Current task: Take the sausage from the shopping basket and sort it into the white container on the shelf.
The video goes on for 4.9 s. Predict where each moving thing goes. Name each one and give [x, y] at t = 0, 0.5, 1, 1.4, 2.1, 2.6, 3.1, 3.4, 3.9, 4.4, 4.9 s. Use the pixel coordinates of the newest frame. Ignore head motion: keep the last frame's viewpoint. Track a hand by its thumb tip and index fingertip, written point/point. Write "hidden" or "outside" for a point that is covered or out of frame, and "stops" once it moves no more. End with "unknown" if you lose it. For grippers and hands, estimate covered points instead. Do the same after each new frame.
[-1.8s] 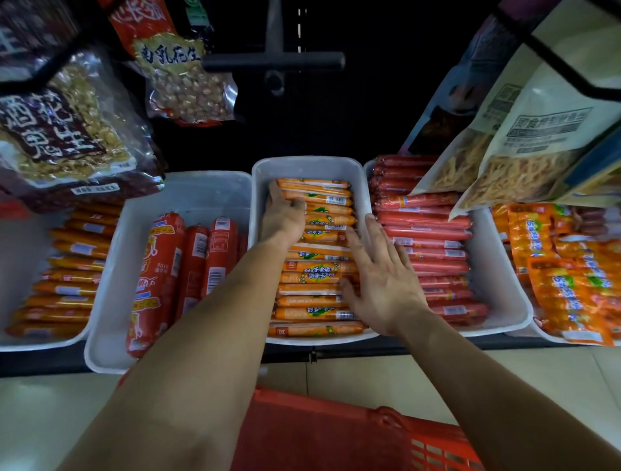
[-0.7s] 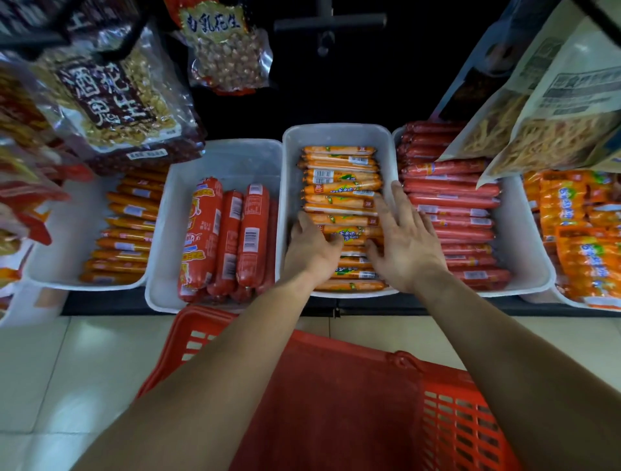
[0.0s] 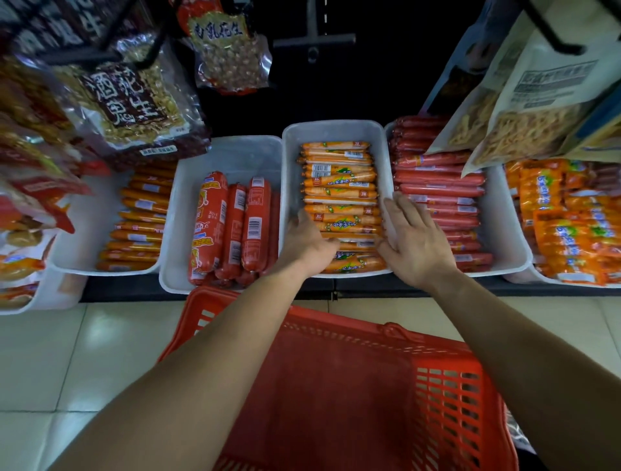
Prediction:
left hand: [341, 241]/[318, 219] [346, 223]/[312, 208] [337, 215]/[319, 210] [340, 200]/[322, 195] [345, 187]/[342, 167] [347, 192]/[341, 170] [349, 195]/[344, 172] [349, 180]/[338, 155] [337, 168]/[323, 136] [332, 165]/[310, 140] [326, 157]/[318, 155]
right hand: [377, 237]/[390, 196] [372, 233]/[389, 192] [366, 227]/[380, 184] [364, 229]/[379, 186] [364, 232]/[377, 188] stops

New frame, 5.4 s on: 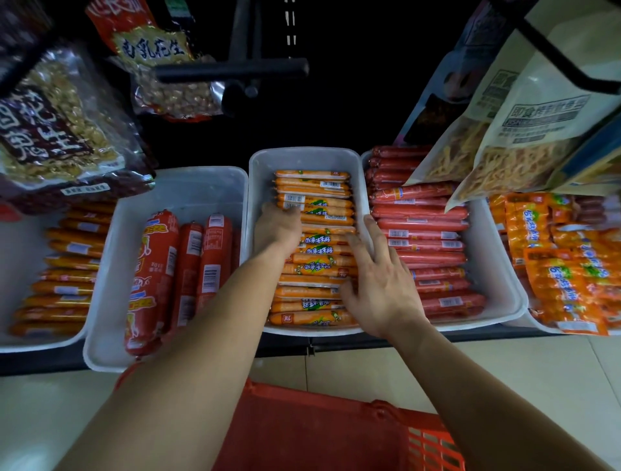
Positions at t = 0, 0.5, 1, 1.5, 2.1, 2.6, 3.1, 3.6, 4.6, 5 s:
thick red sausage with yellow print: [151, 280] [151, 280] [151, 280] [151, 280] [151, 280] [151, 280] [148, 275] [108, 288] stops
thick red sausage: [187, 278] [187, 278] [187, 278] [187, 278] [187, 278] [187, 278] [187, 278] [187, 278] [162, 290] [160, 290]
thick red sausage: [214, 267] [214, 267] [214, 267] [214, 267] [214, 267] [214, 267] [212, 276] [182, 288] [190, 285] [187, 285]
thick red sausage: [236, 260] [236, 260] [236, 260] [236, 260] [236, 260] [236, 260] [177, 291] [139, 311] [158, 300] [167, 295]
left hand: [293, 202]/[283, 207] [312, 257]/[270, 229] [312, 269]/[273, 238] [316, 264]/[276, 238] [311, 246]/[288, 229] [225, 297]/[214, 262] [156, 300]/[133, 253] [109, 304]/[80, 268] [118, 300]/[96, 278] [118, 297]/[97, 280]
right hand: [340, 278]/[350, 230] [342, 280]/[350, 231] [342, 279]/[350, 231] [342, 280]/[351, 234] [342, 277]/[351, 232] [309, 280]/[327, 232] [176, 325]/[192, 265] [163, 313]/[157, 270] [154, 325]/[142, 274] [161, 326]/[136, 284]

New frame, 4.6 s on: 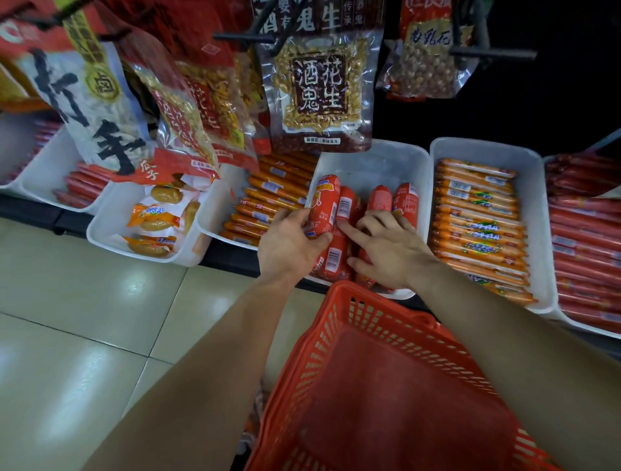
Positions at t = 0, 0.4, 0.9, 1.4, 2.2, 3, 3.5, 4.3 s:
thick red sausage with yellow print: [319, 219] [319, 218] [324, 226] [324, 227] [326, 233] [327, 226] [325, 229] [335, 225]
thick red sausage: [340, 234] [338, 233] [346, 234] [348, 234] [347, 235] [350, 231] [348, 232] [359, 230]
thick red sausage: [372, 235] [368, 234] [371, 235] [374, 237] [374, 238] [376, 235] [374, 236] [387, 233]
thick red sausage: [400, 233] [400, 232] [398, 234] [402, 236] [400, 243] [403, 239] [400, 241] [414, 238]
left hand: [332, 229]/[312, 210] [332, 228]/[312, 212] [326, 228]/[315, 207] [337, 227]/[335, 198] [351, 219]/[342, 185] [339, 241]/[329, 205] [364, 202]/[359, 173] [333, 282]/[321, 225]
right hand: [348, 256]/[343, 215] [350, 259]/[336, 222] [355, 255]/[346, 222] [359, 240]/[374, 200] [375, 223]/[391, 192] [375, 241]/[395, 208] [377, 208]/[387, 180] [395, 300]/[395, 235]

